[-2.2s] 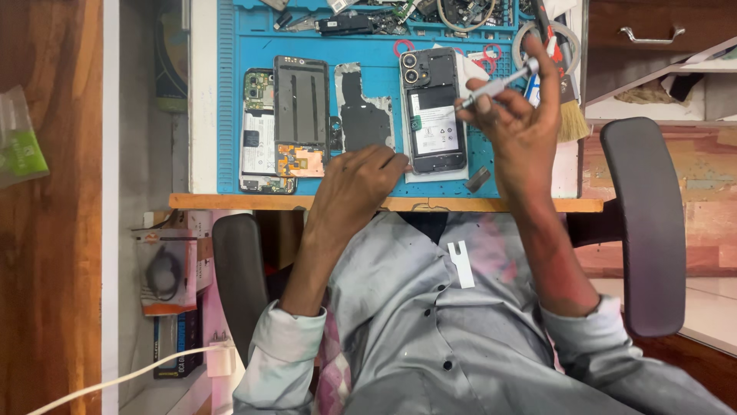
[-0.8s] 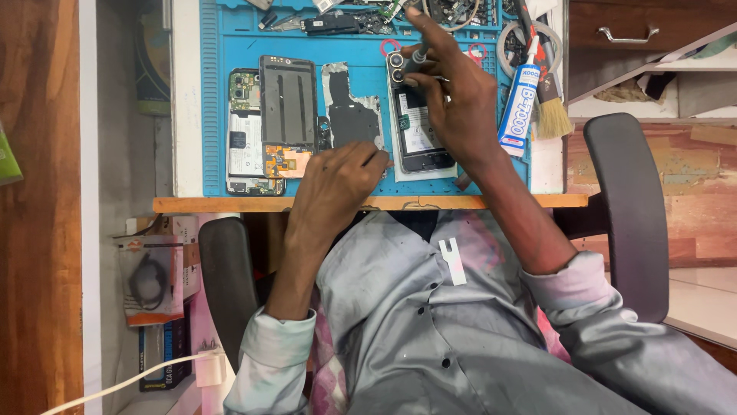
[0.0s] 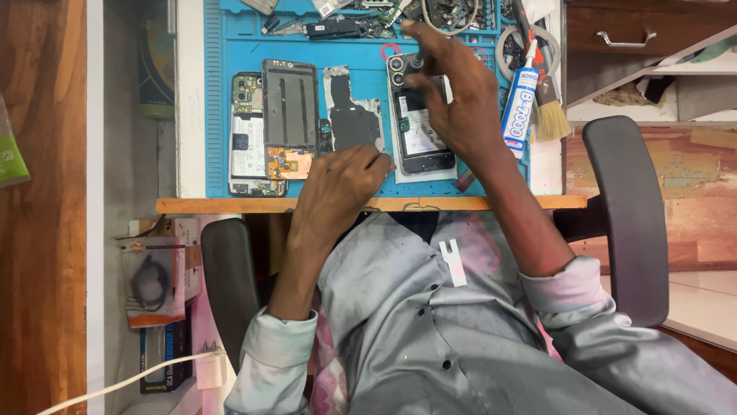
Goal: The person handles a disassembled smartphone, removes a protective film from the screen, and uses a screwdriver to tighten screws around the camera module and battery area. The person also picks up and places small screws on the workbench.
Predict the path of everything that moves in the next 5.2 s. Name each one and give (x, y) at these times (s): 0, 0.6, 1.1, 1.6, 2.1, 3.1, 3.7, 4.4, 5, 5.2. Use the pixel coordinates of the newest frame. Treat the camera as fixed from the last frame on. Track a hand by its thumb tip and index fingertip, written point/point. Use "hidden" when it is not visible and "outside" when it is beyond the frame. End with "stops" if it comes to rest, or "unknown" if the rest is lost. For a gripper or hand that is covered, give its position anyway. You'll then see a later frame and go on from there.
grey precision screwdriver: (416, 60) (415, 55) (454, 43) (456, 49) (450, 53) (467, 43) (496, 20) (487, 20) stops
left hand: (383, 169)/(375, 170) (397, 156)/(394, 150) (393, 73)/(389, 72) (408, 90)/(403, 84) (409, 91)/(400, 85) (405, 90)/(399, 85) (420, 113)/(423, 80) stops
right hand: (415, 75)/(406, 24) (416, 74)/(405, 21) (440, 55)/outside (443, 61)/(498, 3) (434, 66)/(485, 7) (455, 57)/(513, 3) (484, 26)/outside (471, 28)/outside stops

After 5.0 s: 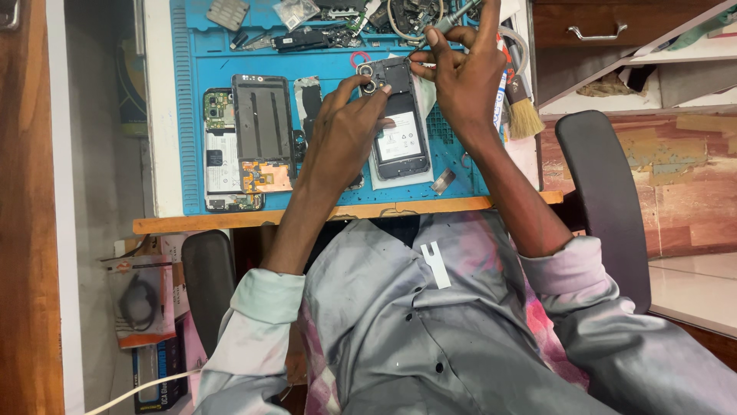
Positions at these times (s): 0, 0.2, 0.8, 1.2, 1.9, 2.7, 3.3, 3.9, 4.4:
grey precision screwdriver: (447, 24) (446, 23) (446, 25) (439, 26) (431, 30) (419, 29) (412, 34) (425, 36) (415, 67)
left hand: (390, 122)/(387, 87) (388, 123)/(388, 87) (390, 123)/(388, 90) (390, 123)/(387, 89) (391, 124)/(385, 90) (390, 124)/(386, 90) (391, 123)/(386, 90) (386, 118)/(375, 102) (380, 111)/(368, 102)
right hand: (433, 33)/outside (433, 33)/outside (433, 33)/outside (428, 38)/outside (423, 40)/outside (406, 39)/outside (417, 37)/outside (411, 50)/outside (401, 82)/(441, 17)

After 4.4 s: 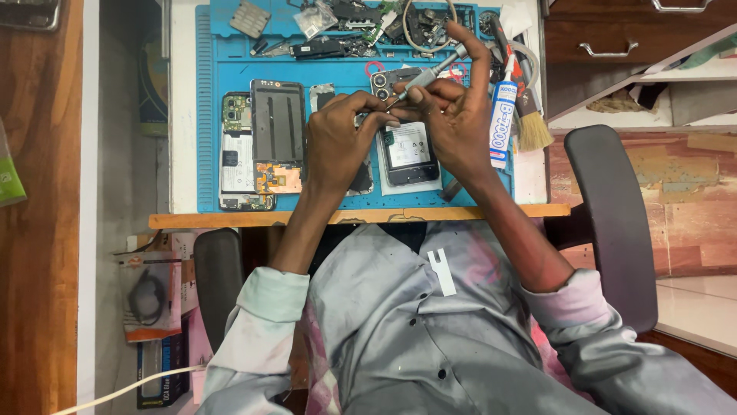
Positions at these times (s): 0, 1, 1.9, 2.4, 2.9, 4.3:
grey precision screwdriver: (427, 76) (426, 80) (471, 27) (412, 34) (409, 37) (385, 41)
left hand: (392, 117)/(380, 108) (395, 122)/(380, 112) (400, 124)/(377, 68) (392, 125)/(384, 100) (392, 125)/(385, 104) (393, 129)/(395, 99)
right hand: (413, 90)/(454, 30) (409, 95)/(451, 35) (459, 39)/outside (403, 44)/outside (405, 46)/outside (386, 54)/(374, 4)

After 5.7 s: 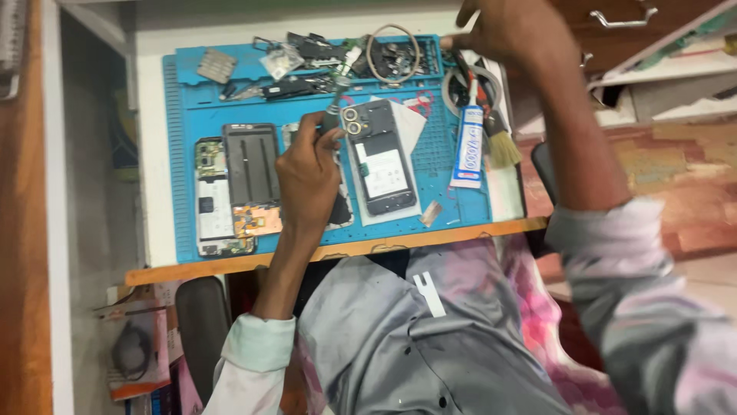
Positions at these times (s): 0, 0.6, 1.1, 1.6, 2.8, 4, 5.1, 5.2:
grey precision screwdriver: (334, 107) (346, 107) (348, 111) (349, 112) (350, 116) (315, 98) (305, 91) (319, 94)
left hand: (331, 126)/(327, 114) (338, 128)/(335, 112) (340, 129)/(338, 114) (342, 129)/(338, 114) (342, 133)/(343, 118) (325, 110)/(325, 109) (312, 105)/(309, 99) (325, 111)/(318, 100)
right hand: (440, 39)/(457, 14) (469, 34)/(467, 23) (468, 33)/(460, 26) (466, 44)/(461, 32) (466, 48)/(461, 39) (459, 58)/(460, 49) (359, 109)/(353, 96) (363, 108)/(353, 82)

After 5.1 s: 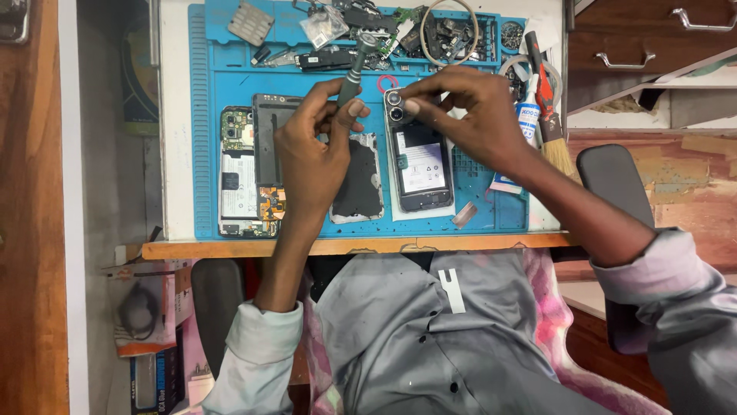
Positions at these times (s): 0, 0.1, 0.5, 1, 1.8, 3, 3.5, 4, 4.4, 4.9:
grey precision screwdriver: (352, 81) (367, 85) (307, 70) (309, 78) (330, 89) (336, 91) stops
left hand: (360, 99)/(355, 89) (372, 106)/(364, 92) (336, 87)/(323, 70) (337, 90)/(324, 85) (353, 101)/(335, 89) (357, 103)/(341, 97) stops
right hand: (408, 107)/(402, 91) (414, 108)/(407, 76) (526, 30)/(532, 20) (545, 34)/(548, 26) (544, 52)/(542, 41) (535, 34)/(539, 23) (532, 40)/(537, 33) (540, 24)/(539, 21) (528, 36)/(531, 23) (532, 36)/(534, 27)

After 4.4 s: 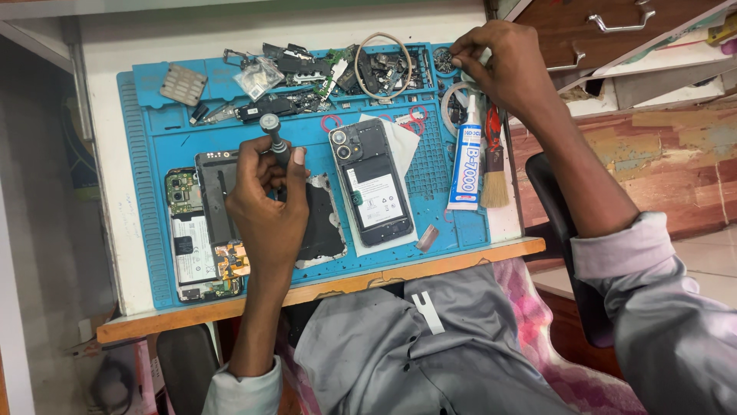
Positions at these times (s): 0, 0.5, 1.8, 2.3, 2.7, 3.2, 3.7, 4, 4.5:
grey precision screwdriver: (278, 143) (278, 143) (280, 144) (281, 144) (282, 144) (282, 145) (283, 143) (263, 142) (250, 140)
left hand: (300, 151)/(285, 145) (300, 152)/(283, 146) (300, 152)/(284, 145) (301, 154)/(285, 147) (302, 153)/(283, 145) (301, 154)/(283, 146) (300, 151)/(282, 144) (282, 149)/(260, 141) (269, 146)/(249, 137)
right hand: (456, 59)/(456, 47) (460, 59)/(461, 50) (457, 59)/(461, 52) (462, 57)/(464, 50) (451, 57)/(458, 51) (462, 40)/(465, 39) (466, 71)/(460, 70) (385, 166)/(382, 156) (332, 201)/(327, 191)

